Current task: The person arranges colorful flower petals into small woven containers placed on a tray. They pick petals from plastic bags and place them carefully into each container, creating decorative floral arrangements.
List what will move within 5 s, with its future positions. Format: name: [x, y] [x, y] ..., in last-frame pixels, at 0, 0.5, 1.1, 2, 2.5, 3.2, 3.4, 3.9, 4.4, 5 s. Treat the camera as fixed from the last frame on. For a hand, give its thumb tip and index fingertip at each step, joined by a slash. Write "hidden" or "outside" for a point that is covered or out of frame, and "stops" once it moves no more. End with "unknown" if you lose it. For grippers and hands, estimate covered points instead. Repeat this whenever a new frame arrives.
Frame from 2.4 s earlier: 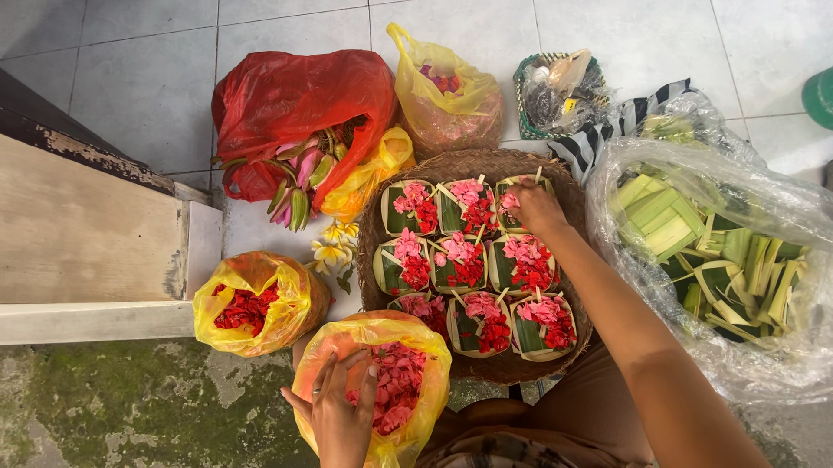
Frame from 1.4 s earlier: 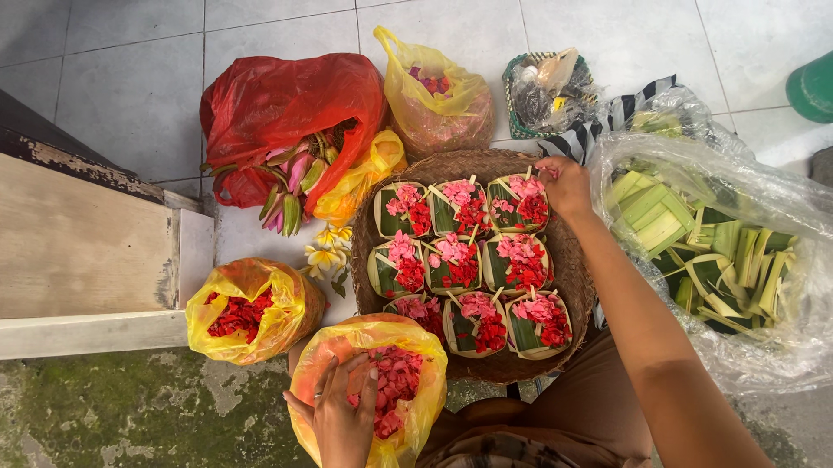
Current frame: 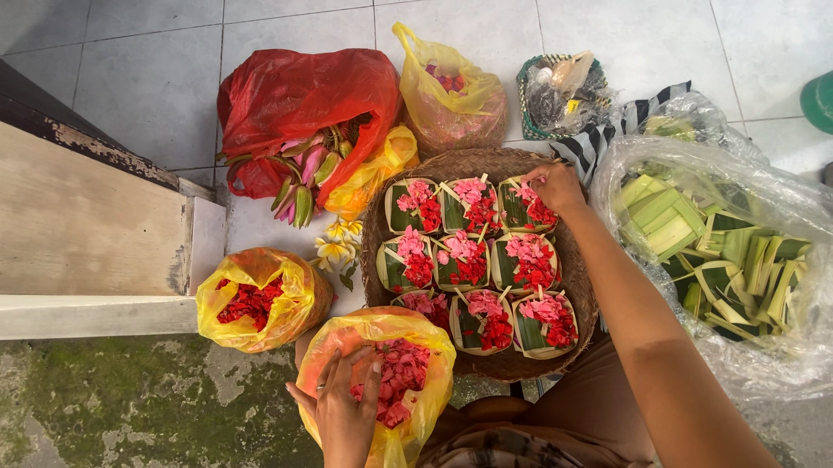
yellow plastic bag of pink petals: [377, 382] [369, 394] [369, 397] [369, 391] [357, 396] [334, 426] [314, 449] [206, 388] [249, 247] [241, 251]
yellow plastic bag of purple petals: [450, 96] [450, 96] [450, 96] [450, 96] [450, 96] [450, 96] [450, 96] [450, 96] [451, 100] [465, 104]
left hand: [376, 368]/[365, 354] [374, 368]/[362, 353] [394, 408]/[380, 419] [383, 399]/[357, 366] [379, 386]/[370, 369] [371, 391]/[316, 365] [373, 377]/[318, 355] [272, 296]/[271, 279] [239, 224]/[234, 224] [239, 267]/[216, 261]
right hand: [534, 184]/[527, 180] [525, 164]/[518, 158] [402, 367]/[374, 346] [387, 378]/[372, 367] [405, 360]/[392, 349] [403, 338]/[393, 325] [371, 363]/[358, 354] [303, 319]/[274, 311] [466, 130]/[477, 94] [485, 51]/[484, 55]

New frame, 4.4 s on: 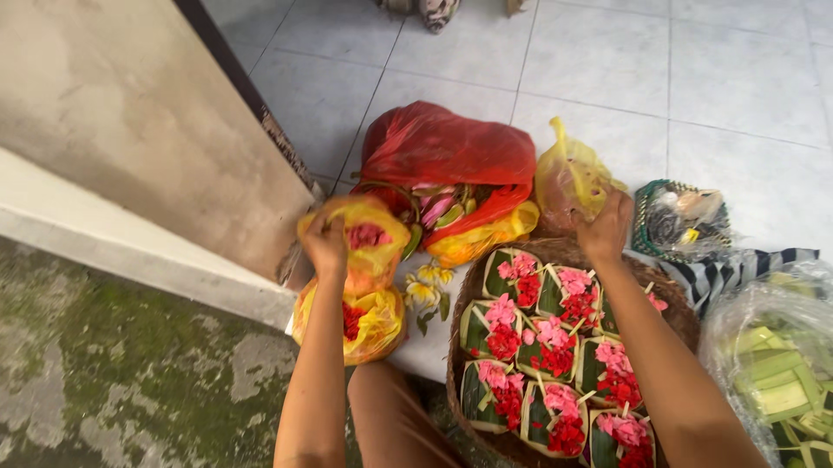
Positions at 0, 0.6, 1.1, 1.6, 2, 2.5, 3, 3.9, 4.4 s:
yellow plastic bag of purple petals: [578, 186] [592, 195] [614, 346] [434, 465] [432, 451] [432, 429] [440, 424] [432, 439] [429, 429]
bunch of purple petals: hidden hidden hidden hidden hidden hidden hidden [452, 399] [532, 317]
left hand: [340, 215]/[334, 212] [325, 253]/[307, 239] [376, 359]/[369, 334] [361, 412]/[372, 383] [371, 450]/[394, 417] [392, 432]/[389, 378] [406, 434]/[408, 374] [426, 416]/[427, 399] [413, 416]/[415, 394]
right hand: [576, 216]/[600, 189] [628, 158]/[624, 161] [668, 240]/[652, 232] outside outside [477, 440]/[473, 400] [421, 417]/[423, 374] [470, 403]/[459, 385] [544, 332]/[538, 317]

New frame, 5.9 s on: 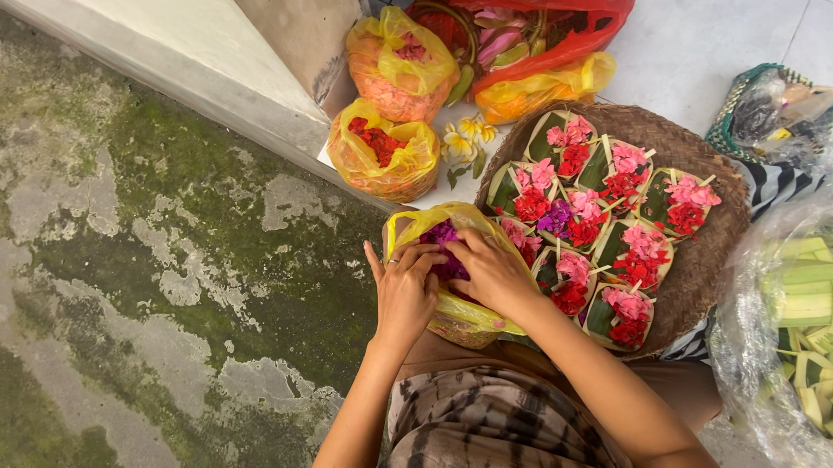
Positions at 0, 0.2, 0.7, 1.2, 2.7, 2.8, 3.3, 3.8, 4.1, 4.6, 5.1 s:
bunch of purple petals: hidden hidden [525, 185] [508, 184] [499, 189] stops
bunch of purple petals: hidden hidden hidden hidden hidden hidden hidden hidden [447, 254] [500, 210] [545, 141]
left hand: [428, 274]/[440, 262] [444, 275]/[440, 249] [461, 286]/[444, 243] [460, 283]/[448, 250] [459, 282]/[452, 252] [459, 284]/[451, 255] [432, 286]/[438, 241] [441, 286]/[432, 229] [446, 284]/[432, 227] [448, 267]/[449, 245] [449, 269]/[445, 245]
right hand: [456, 282]/[452, 244] [462, 269]/[455, 259] [544, 195]/[536, 184] [509, 193]/[519, 178] [503, 201]/[505, 181] [509, 184]/[506, 175] [464, 271]/[450, 246] [459, 274]/[444, 241] [460, 258]/[454, 247] [519, 221]/[509, 210] [546, 153]/[542, 146]

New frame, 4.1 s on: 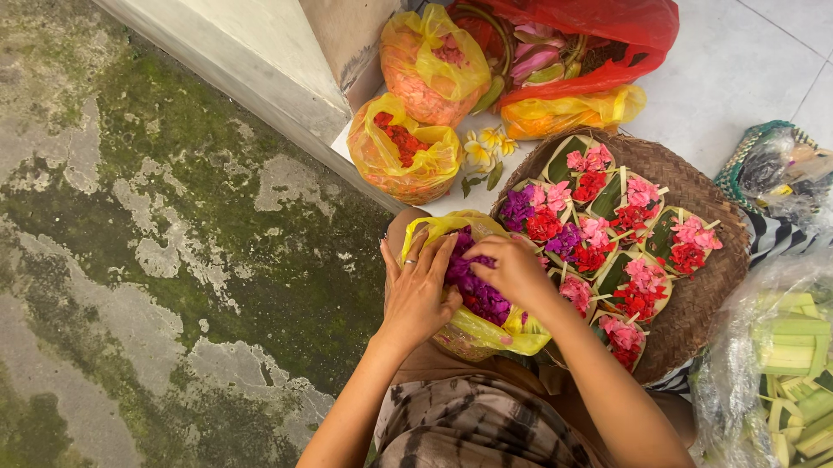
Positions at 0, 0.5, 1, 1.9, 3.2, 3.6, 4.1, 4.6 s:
yellow plastic bag of purple petals: [474, 283] [475, 284] [476, 287] [474, 292] [471, 295] [466, 291] [457, 283] [456, 283]
bunch of purple petals: [469, 266] [532, 231] [570, 163] stops
left hand: [454, 293]/[451, 234] [461, 278]/[465, 255] [460, 279]/[459, 254] [464, 282]/[465, 255] [461, 283]/[463, 258] [453, 286]/[454, 261] [438, 312]/[432, 260] [444, 306]/[433, 256]
right hand: [470, 269]/[465, 256] [535, 241]/[526, 228] [562, 175]/[560, 167] [561, 182]/[563, 171] [581, 175]/[583, 169] [576, 167]/[569, 159] [466, 279]/[448, 253] [456, 266]/[445, 238]

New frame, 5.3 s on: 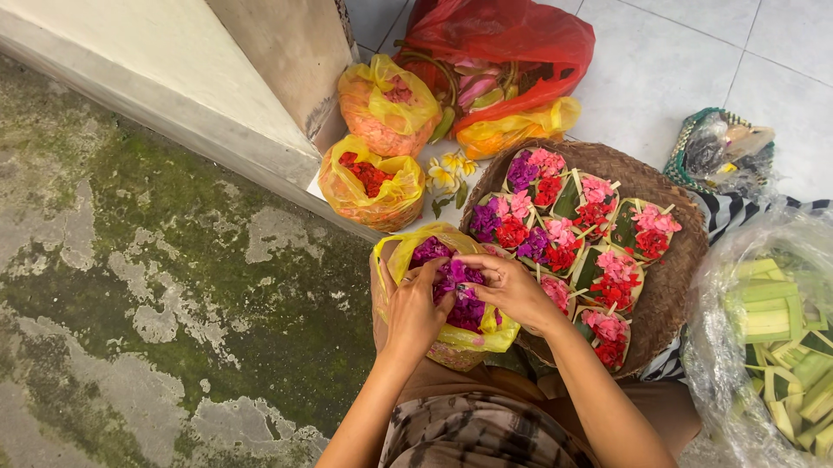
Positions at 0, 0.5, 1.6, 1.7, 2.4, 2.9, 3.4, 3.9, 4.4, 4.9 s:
bunch of purple petals: [456, 274] [480, 279] [530, 290] stops
bunch of purple petals: hidden hidden hidden hidden hidden [453, 276] [459, 282] [517, 279] [619, 221] [614, 225]
left hand: [451, 295]/[443, 258] [456, 307]/[451, 266] [461, 304]/[453, 267] [460, 304]/[453, 267] [427, 296]/[424, 270] [457, 298]/[440, 258] [454, 304]/[444, 280] [440, 303]/[440, 286] [442, 303]/[437, 286] [449, 299]/[442, 280]
right hand: [473, 291]/[458, 266] [486, 284]/[477, 276] [543, 292]/[533, 275] [543, 285]/[529, 270] [446, 293]/[438, 260] [460, 281]/[451, 268] [460, 294]/[458, 281] [524, 288]/[520, 275] [620, 220]/[630, 218] [631, 226]/[634, 217]

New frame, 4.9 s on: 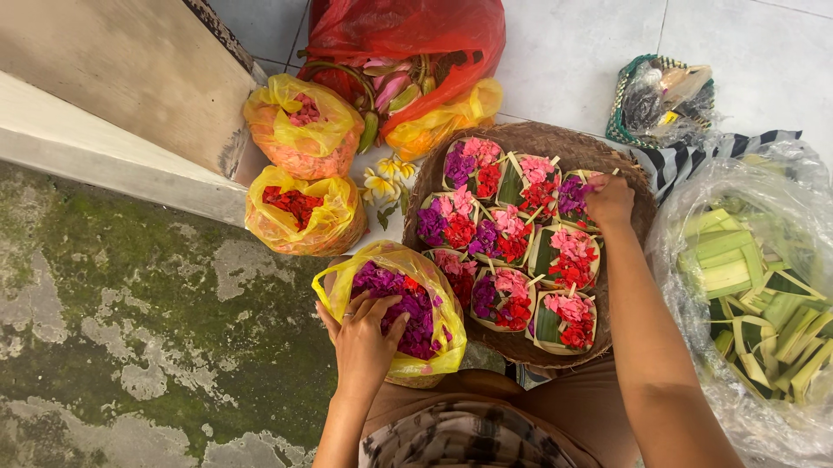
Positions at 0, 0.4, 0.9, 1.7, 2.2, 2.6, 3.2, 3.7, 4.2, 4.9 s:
bunch of purple petals: hidden hidden hidden [399, 297] [527, 237] [545, 245] [547, 248] [547, 248] [531, 260] [531, 260]
left hand: [405, 317]/[395, 299] [404, 319]/[392, 300] [405, 320]/[400, 305] [403, 324]/[385, 282] [391, 314]/[381, 287] [392, 315]/[383, 290] [390, 316]/[383, 291] [393, 315]/[386, 290] [394, 313]/[387, 290] [387, 319]/[369, 280]
right hand: [589, 192]/[590, 182] [585, 199]/[585, 186] [544, 181]/[540, 160] [421, 295]/[410, 284] [546, 232]/[541, 220] [545, 259]/[544, 234] [558, 236]/[555, 229] [553, 230]/[555, 224] [507, 220]/[505, 218] [414, 290]/[404, 279]

